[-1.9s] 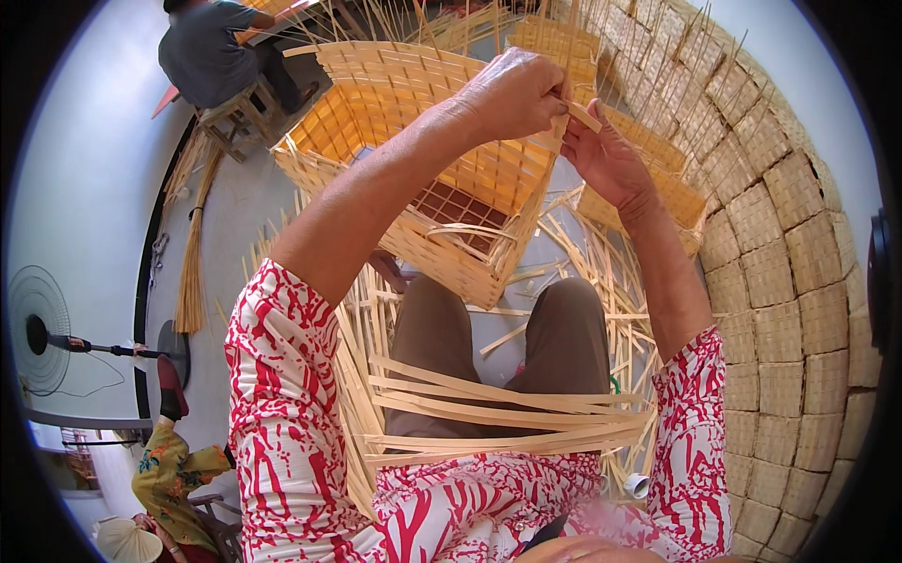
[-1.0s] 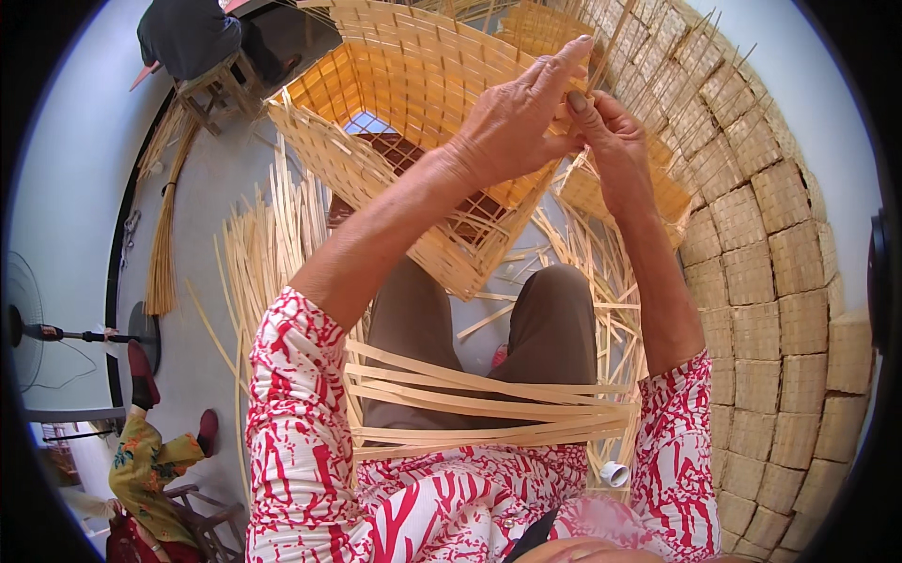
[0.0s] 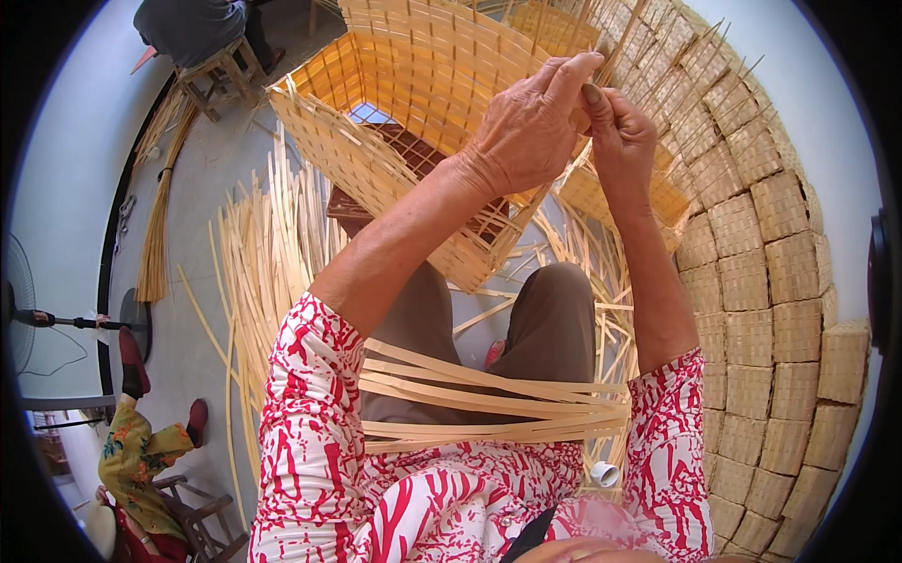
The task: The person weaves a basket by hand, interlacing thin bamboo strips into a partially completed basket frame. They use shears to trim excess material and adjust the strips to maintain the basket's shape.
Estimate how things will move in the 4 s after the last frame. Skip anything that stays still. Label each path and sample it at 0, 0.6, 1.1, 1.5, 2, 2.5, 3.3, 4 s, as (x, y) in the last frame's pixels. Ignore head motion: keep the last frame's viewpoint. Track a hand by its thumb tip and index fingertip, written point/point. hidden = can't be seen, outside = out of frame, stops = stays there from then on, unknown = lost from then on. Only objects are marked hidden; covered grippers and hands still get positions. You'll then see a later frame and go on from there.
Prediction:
partly woven bamboo basket: (430, 138) (435, 131) (463, 116) (427, 121) (405, 137) (399, 153) (389, 167) (395, 153)
left hand: (561, 116)/(597, 61) (577, 124)/(601, 62) (405, 149)/(409, 87) (504, 167)/(499, 120) (276, 148)/(282, 144) (247, 94)/(297, 68) (283, 113)/(303, 76) (280, 87)/(271, 86)
right hand: (588, 89)/(577, 99) (587, 97)/(579, 100) (608, 56)/(608, 52) (546, 77)/(538, 71) (302, 59)/(301, 42) (296, 76)/(309, 83) (283, 97)/(280, 102) (347, 55)/(342, 52)

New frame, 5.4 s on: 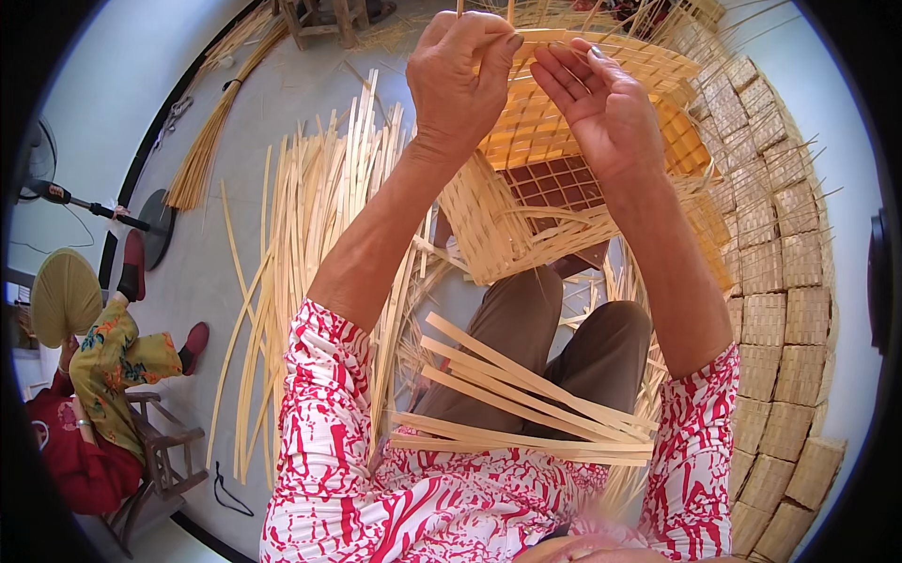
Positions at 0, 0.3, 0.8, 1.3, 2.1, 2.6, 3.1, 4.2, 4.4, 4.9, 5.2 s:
partly woven bamboo basket: (564, 158) (561, 156) (562, 162) (560, 165) (565, 143) (567, 131) (586, 145) (637, 276) stops
thin bamboo strip: hidden hidden hidden hidden hidden hidden (569, 391) (544, 368) (547, 363) (571, 316) (566, 305)
left hand: (527, 40)/(512, 33) (513, 45)/(510, 24) (506, 43)/(533, 26) (512, 45)/(537, 38) (472, 96)/(467, 80) (539, 184)/(538, 145) (675, 281)/(708, 257) (458, 336)/(455, 326) (471, 329)/(465, 324) (467, 262)/(468, 262) (449, 231)/(449, 236)
right hand: (596, 50)/(573, 45) (580, 35)/(566, 33) (565, 7)/(572, 23) (557, 0)/(565, 19) (611, 221)/(614, 205) (663, 150)/(628, 145) (704, 169)/(677, 162) (602, 387)/(604, 374) (610, 381)/(610, 372) (653, 362)/(650, 365) (661, 366)/(658, 367)

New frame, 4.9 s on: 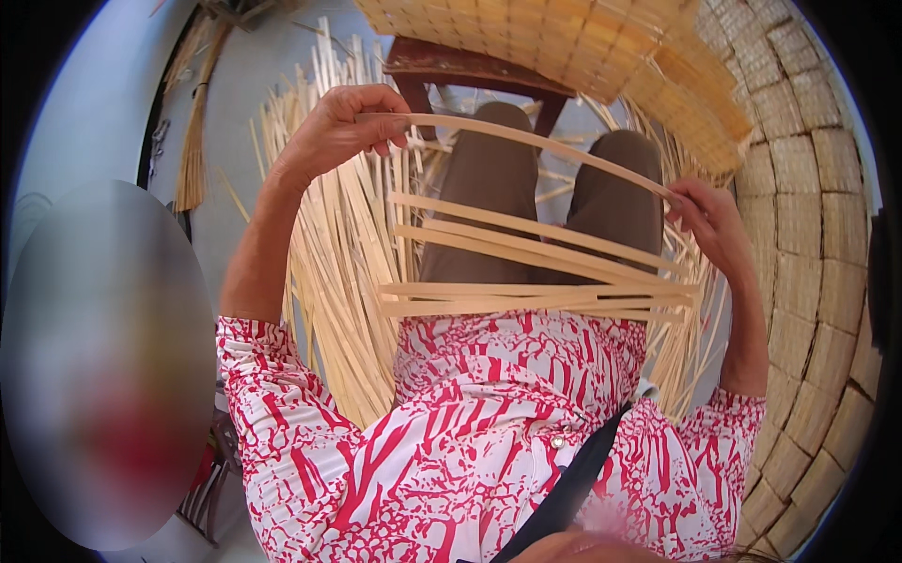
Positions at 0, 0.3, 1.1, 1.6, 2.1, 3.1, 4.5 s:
thin bamboo strip: (536, 139) (528, 131) (536, 164) (536, 164) (536, 164) (536, 164) hidden
thin bamboo strip: (536, 228) (536, 228) (518, 217) (509, 192) (512, 180) (503, 195) hidden
pair of thin bamboo strips: (536, 248) (536, 248) (536, 248) (536, 248) (536, 248) (493, 219) (463, 192)
left hand: (404, 121)/(410, 122) (375, 98)/(380, 105) (431, 211)/(429, 198) (421, 178)/(422, 176) (423, 168)/(424, 151) (403, 195)/(403, 192) (457, 136)/(482, 130)
right hand: (676, 196)/(673, 201) (689, 203)/(686, 206) (623, 251)/(624, 228) (618, 233)/(627, 232) (619, 234)/(619, 234) (630, 233)/(628, 232) (571, 195)/(570, 205)

